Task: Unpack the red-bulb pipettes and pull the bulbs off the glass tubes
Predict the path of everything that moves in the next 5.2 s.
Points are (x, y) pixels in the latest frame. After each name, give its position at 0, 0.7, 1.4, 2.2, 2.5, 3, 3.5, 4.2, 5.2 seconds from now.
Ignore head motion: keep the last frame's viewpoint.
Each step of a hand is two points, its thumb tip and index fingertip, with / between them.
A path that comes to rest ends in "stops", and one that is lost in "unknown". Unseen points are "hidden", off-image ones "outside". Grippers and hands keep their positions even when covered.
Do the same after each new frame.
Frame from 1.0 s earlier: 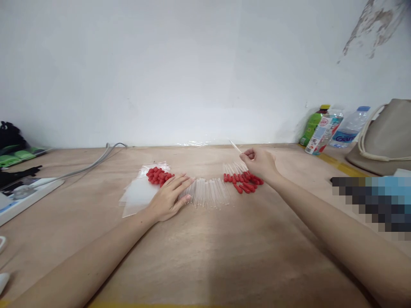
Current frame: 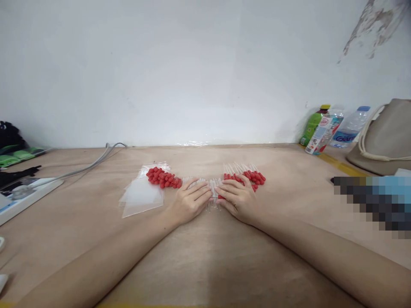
red rubber bulb: (221, 198) (219, 201) (218, 203) (240, 182) (254, 176) (252, 179) hidden hidden hidden
clear glass pipette tube: (209, 196) (209, 201) (208, 202) (186, 178) (179, 182) hidden hidden hidden hidden
red rubber bulb: hidden hidden hidden hidden hidden hidden hidden (232, 173) (241, 170)
left hand: (211, 197)/(213, 194) (210, 202)/(213, 201) (208, 203)/(211, 203) (181, 181)/(186, 176) (176, 182)/(181, 176) (187, 192)/(189, 188) (207, 216)/(208, 187) (228, 201)/(232, 184) (209, 194)/(211, 180)
right hand: (218, 199)/(215, 191) (219, 204)/(216, 202) (221, 204)/(216, 202) (242, 185)/(238, 178) (251, 176)/(249, 174) (247, 181)/(247, 181) (242, 183)/(243, 183) (230, 169)/(231, 174) (234, 168)/(233, 165)

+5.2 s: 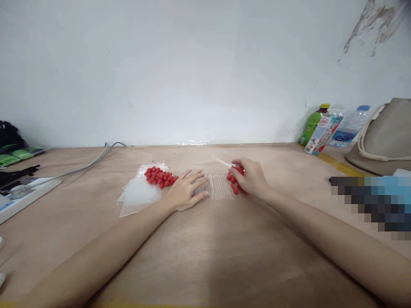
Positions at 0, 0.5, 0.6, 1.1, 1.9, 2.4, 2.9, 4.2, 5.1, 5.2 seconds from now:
red rubber bulb: (239, 170) (223, 198) (221, 198) (219, 198) (230, 193) (250, 172) (252, 178) hidden hidden hidden
clear glass pipette tube: (223, 163) (212, 196) (210, 197) (209, 197) (205, 191) (183, 173) hidden hidden hidden hidden
red rubber bulb: hidden hidden hidden hidden hidden hidden hidden (246, 169) (229, 174) (224, 182)
clear glass pipette tube: hidden hidden hidden hidden hidden hidden hidden (236, 164) (216, 168) (213, 173)
left hand: (206, 194)/(209, 180) (207, 200)/(215, 195) (207, 197)/(214, 194) (207, 197)/(209, 198) (196, 193)/(202, 192) (179, 175)/(184, 172) (189, 186)/(190, 180) (192, 202)/(195, 184) (190, 197)/(192, 185) (192, 194)/(193, 182)
right hand: (232, 168)/(231, 165) (222, 197)/(219, 196) (220, 198)/(217, 195) (219, 198)/(215, 196) (230, 194)/(226, 190) (251, 173)/(247, 167) (246, 182)/(248, 186) (245, 171)/(240, 164) (234, 179)/(227, 174) (231, 189)/(224, 184)

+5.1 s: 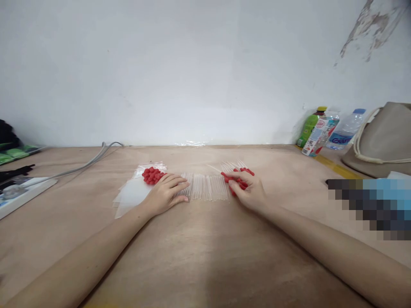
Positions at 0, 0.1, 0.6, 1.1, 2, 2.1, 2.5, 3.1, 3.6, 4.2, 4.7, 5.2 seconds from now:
red rubber bulb: (227, 175) (222, 183) (219, 195) (213, 200) (233, 184) (242, 172) (255, 173) (252, 174) hidden hidden hidden hidden
clear glass pipette tube: (215, 169) (211, 175) (205, 195) (204, 200) (197, 188) (193, 183) (189, 182) hidden hidden hidden hidden hidden
red rubber bulb: hidden hidden hidden hidden hidden hidden hidden hidden (246, 170) (224, 183) (216, 194) (213, 197)
clear glass pipette tube: hidden hidden hidden hidden hidden hidden hidden hidden (240, 164) (211, 181) (204, 192) (203, 196)
left hand: (187, 199)/(190, 186) (190, 195)/(191, 184) (205, 195)/(208, 192) (205, 199)/(207, 199) (192, 189)/(194, 189) (188, 185)/(191, 182) (184, 180)/(192, 177) (198, 196)/(198, 183) (197, 196)/(197, 186) (199, 189)/(204, 176) (204, 195)/(207, 191) (204, 196)/(208, 195)
right hand: (232, 181)/(225, 176) (228, 190)/(222, 185) (217, 204)/(214, 190) (214, 202)/(212, 200) (236, 185)/(231, 181) (242, 175)/(241, 170) (254, 175)/(255, 175) (249, 174)/(250, 176) (243, 170)/(245, 173) (226, 184)/(224, 185) (211, 198)/(211, 190) (214, 199)/(211, 196)

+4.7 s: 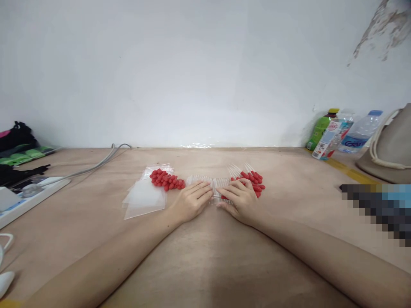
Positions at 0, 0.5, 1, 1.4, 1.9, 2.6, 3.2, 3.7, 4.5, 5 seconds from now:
red rubber bulb: (224, 197) (221, 200) (221, 201) (225, 201) (257, 173) (262, 180) hidden hidden hidden hidden
clear glass pipette tube: (211, 195) (210, 199) (211, 200) (213, 201) (190, 172) (197, 187) hidden hidden hidden hidden
red rubber bulb: hidden hidden hidden hidden hidden hidden (258, 174) (259, 172) (225, 197) (222, 198)
clear glass pipette tube: hidden hidden hidden hidden hidden hidden (250, 168) (250, 167) (211, 194) (211, 195)
left hand: (212, 198)/(214, 194) (211, 199)/(215, 198) (210, 200)/(213, 200) (210, 201)/(213, 201) (184, 180)/(191, 172) (200, 195)/(203, 186) (202, 198)/(204, 187) (202, 198)/(203, 186) (207, 197)/(214, 189) (212, 198)/(214, 194)
right hand: (219, 201)/(218, 193) (221, 202)/(219, 199) (223, 202)/(220, 200) (228, 204)/(222, 201) (257, 173)/(256, 168) (263, 181)/(262, 181) (257, 174)/(259, 176) (258, 172)/(261, 177) (233, 198)/(232, 198) (219, 199)/(215, 191)

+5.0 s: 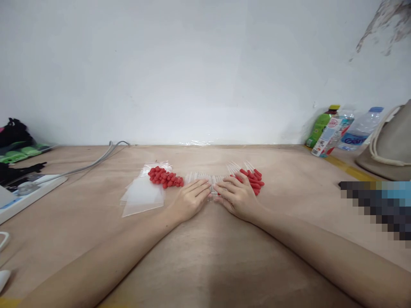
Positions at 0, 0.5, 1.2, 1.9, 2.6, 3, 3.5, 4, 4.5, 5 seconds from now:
red rubber bulb: (221, 195) (218, 198) (219, 200) (220, 202) (252, 168) (258, 168) (252, 174) hidden hidden hidden
clear glass pipette tube: (210, 192) (208, 197) (209, 199) (210, 201) (201, 174) (213, 182) hidden hidden hidden hidden
left hand: (210, 196)/(213, 192) (209, 196)/(212, 198) (210, 199)/(214, 199) (210, 203)/(213, 203) (194, 181)/(200, 175) (209, 185)/(212, 188) (219, 198)/(219, 191) (213, 195)/(214, 193) stops
right hand: (217, 196)/(214, 188) (219, 199)/(214, 197) (222, 202)/(215, 199) (223, 203)/(216, 199) (251, 169)/(250, 161) (259, 171)/(259, 170) (253, 176)/(254, 174) (251, 166)/(254, 174) (253, 171)/(259, 175) (255, 160)/(258, 163)

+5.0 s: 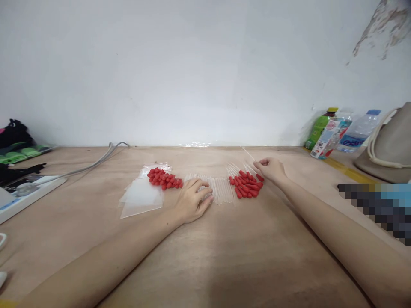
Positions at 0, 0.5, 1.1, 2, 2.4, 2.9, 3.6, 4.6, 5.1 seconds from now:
red rubber bulb: (261, 164) (227, 194) (220, 198) (227, 201) (261, 165) (261, 177) hidden hidden hidden
clear glass pipette tube: (249, 155) (214, 192) (210, 197) (215, 201) (209, 173) (219, 186) hidden hidden hidden
red-bulb glass pipette: hidden hidden hidden hidden hidden hidden (258, 173) (221, 191) (217, 197)
left hand: (211, 197)/(214, 194) (210, 194)/(216, 186) (211, 199)/(216, 197) (206, 200)/(211, 199) (202, 182)/(207, 179) (219, 192)/(220, 195) (225, 202)/(227, 191) (211, 195)/(217, 188) (215, 197)/(217, 193)
right hand: (254, 162)/(257, 165) (226, 196)/(222, 196) (219, 200)/(216, 198) (232, 202)/(226, 199) (257, 167)/(259, 165) (261, 178)/(263, 178) (261, 176)/(262, 175) (227, 192)/(223, 190) (221, 197)/(217, 194)

